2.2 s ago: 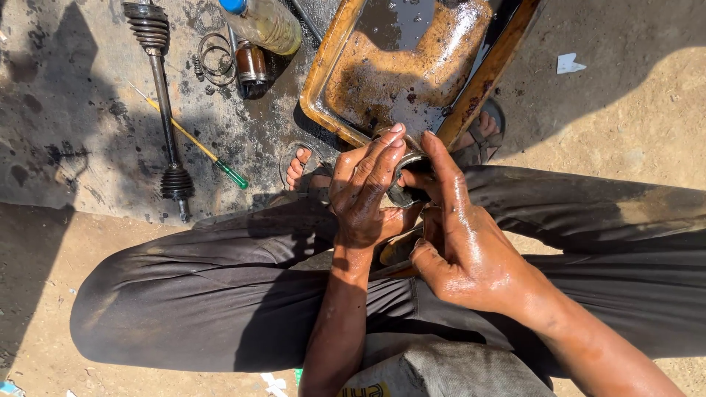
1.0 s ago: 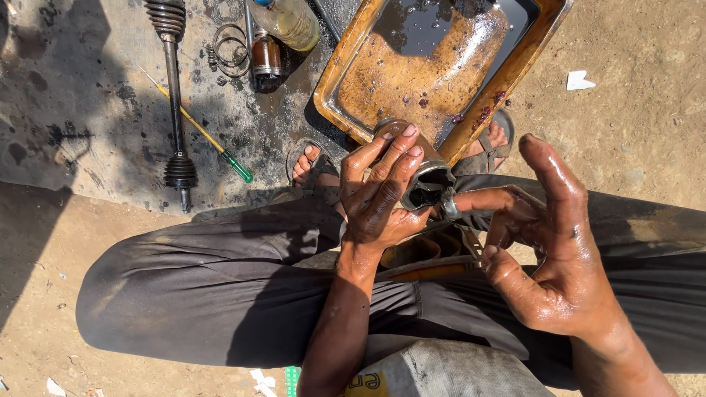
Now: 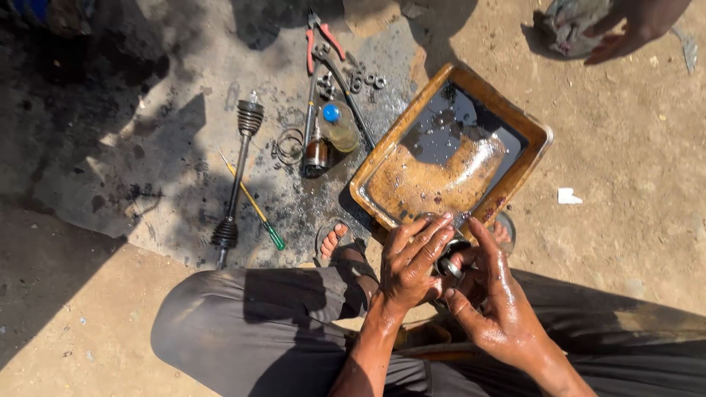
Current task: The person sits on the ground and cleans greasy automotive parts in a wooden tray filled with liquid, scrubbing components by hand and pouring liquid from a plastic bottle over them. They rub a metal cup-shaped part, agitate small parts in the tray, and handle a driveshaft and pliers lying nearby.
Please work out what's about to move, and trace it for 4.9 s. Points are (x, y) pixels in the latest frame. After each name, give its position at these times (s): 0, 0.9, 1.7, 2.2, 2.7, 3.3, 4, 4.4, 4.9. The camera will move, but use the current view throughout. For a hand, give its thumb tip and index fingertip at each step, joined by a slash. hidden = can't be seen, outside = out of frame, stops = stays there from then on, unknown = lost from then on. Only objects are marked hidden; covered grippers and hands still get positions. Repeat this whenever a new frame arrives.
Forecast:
cup-shaped metal joint housing: (441, 251) hidden (294, 203) stops
small metal bearing ring: (450, 268) (462, 247) (465, 246) (438, 245) (420, 241) (427, 159) (419, 167) (437, 158) (441, 157)
left hand: (456, 259)/(448, 227) (313, 194)/(302, 188) (341, 160)/(321, 134) (355, 192)/(352, 182) (358, 201)/(355, 195) (353, 168)/(351, 159) (310, 154)/(303, 119) (323, 136)/(312, 99) (329, 138)/(318, 92)
right hand: (455, 296)/(479, 224) (472, 278)/(508, 205) (473, 261)/(498, 200) (443, 258)/(458, 201) (440, 254)/(437, 209) (426, 176)/(441, 132) (418, 182)/(430, 147) (423, 166)/(437, 139) (441, 172)/(446, 139)

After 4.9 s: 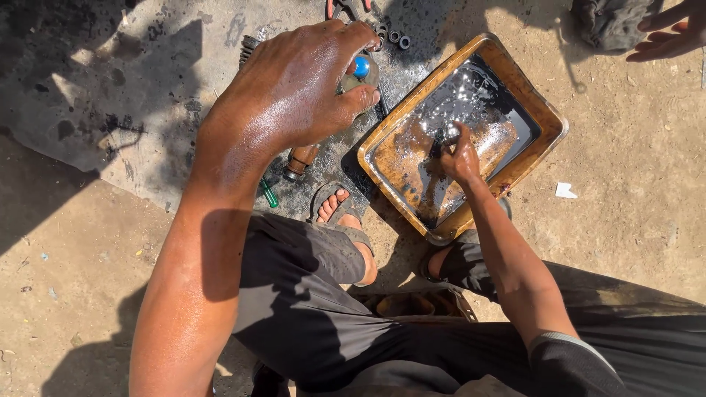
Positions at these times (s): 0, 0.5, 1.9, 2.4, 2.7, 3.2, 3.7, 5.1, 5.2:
small metal bearing ring: (450, 133) (448, 150) (450, 139) (445, 141) (454, 129) (446, 131) (448, 136) (441, 129) (443, 131)
left hand: (368, 92)/(364, 34) (369, 97)/(364, 40) (378, 82)/(374, 15) (343, 102)/(334, 35) (345, 129)/(343, 51) (324, 132)/(321, 53) (311, 126)/(305, 52) (371, 107)/(359, 37) (372, 111)/(360, 50)
right hand: (448, 149)/(459, 115) (446, 142)/(440, 133) (444, 138)/(440, 121) (450, 135)/(442, 127) (446, 130)/(451, 122) (438, 138)/(444, 123) (452, 141)/(449, 127) (437, 139)/(446, 135) (441, 142)/(444, 141)

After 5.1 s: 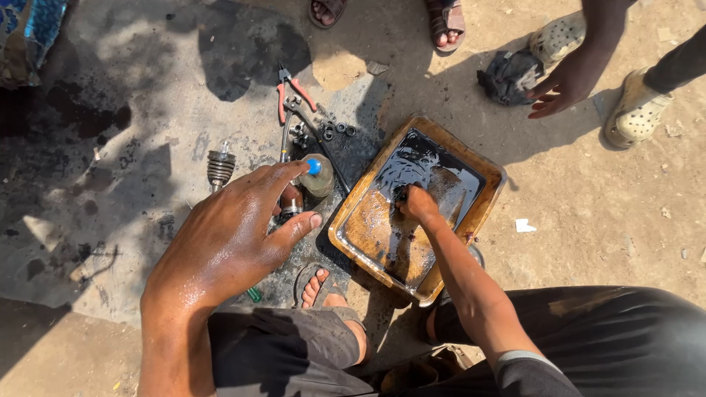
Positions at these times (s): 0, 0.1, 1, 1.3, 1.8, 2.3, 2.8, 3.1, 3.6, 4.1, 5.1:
left hand: (322, 217)/(303, 161) (326, 216)/(307, 166) (317, 208)/(304, 158) (312, 229)/(298, 175) (335, 225)/(316, 163) (333, 228)/(313, 167) (334, 225)/(314, 166) (331, 225)/(315, 165) (335, 227)/(320, 166) (336, 232)/(322, 165) (340, 221)/(323, 162)
right hand: (399, 203)/(407, 198) (404, 206)/(406, 204) (406, 208)/(404, 199) (398, 213)/(402, 195) (402, 205)/(404, 183) (405, 205)/(400, 190) (400, 201)/(402, 188) (400, 207)/(398, 190) (397, 200)/(398, 186) (395, 194)/(396, 199) (401, 195)/(400, 183)

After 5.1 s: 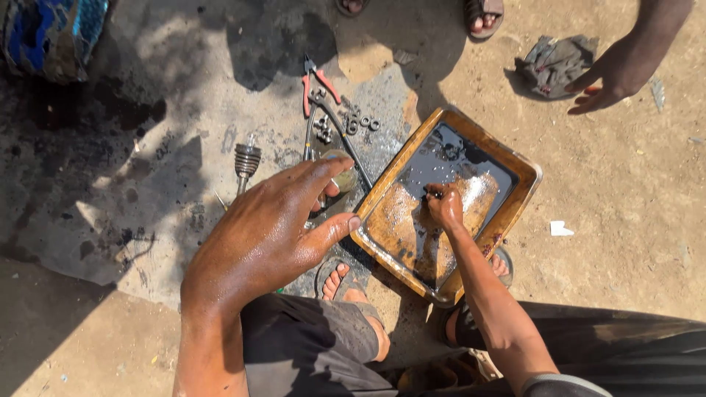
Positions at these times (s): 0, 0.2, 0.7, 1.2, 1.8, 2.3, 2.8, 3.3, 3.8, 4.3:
small metal bearing ring: (431, 195) (438, 188) (422, 192) (426, 181) (422, 178) (427, 180) (425, 179) (431, 182) (427, 193) (423, 177)
left hand: (362, 222)/(346, 162) (352, 215)/(341, 151) (349, 200)/(331, 151) (363, 202)/(349, 153) (366, 203)/(353, 155) (356, 210)/(341, 161) (353, 205)/(337, 157) stops
right hand: (427, 191)/(426, 179) (435, 197)/(437, 177) (421, 202)/(423, 179) (406, 194)/(423, 169) (395, 198)/(416, 168) (393, 218)/(411, 188) (400, 206)/(418, 178) (393, 214)/(415, 185) (401, 217)/(415, 192) (416, 168)/(421, 165)

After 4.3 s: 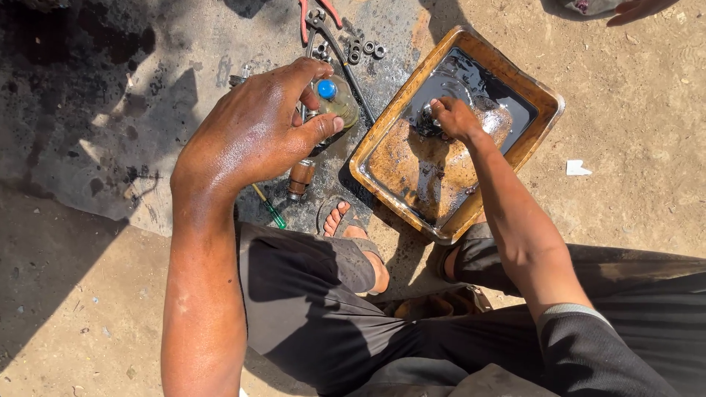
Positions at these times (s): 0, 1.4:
left hand: (338, 126)/(325, 73) (354, 117)/(340, 63)

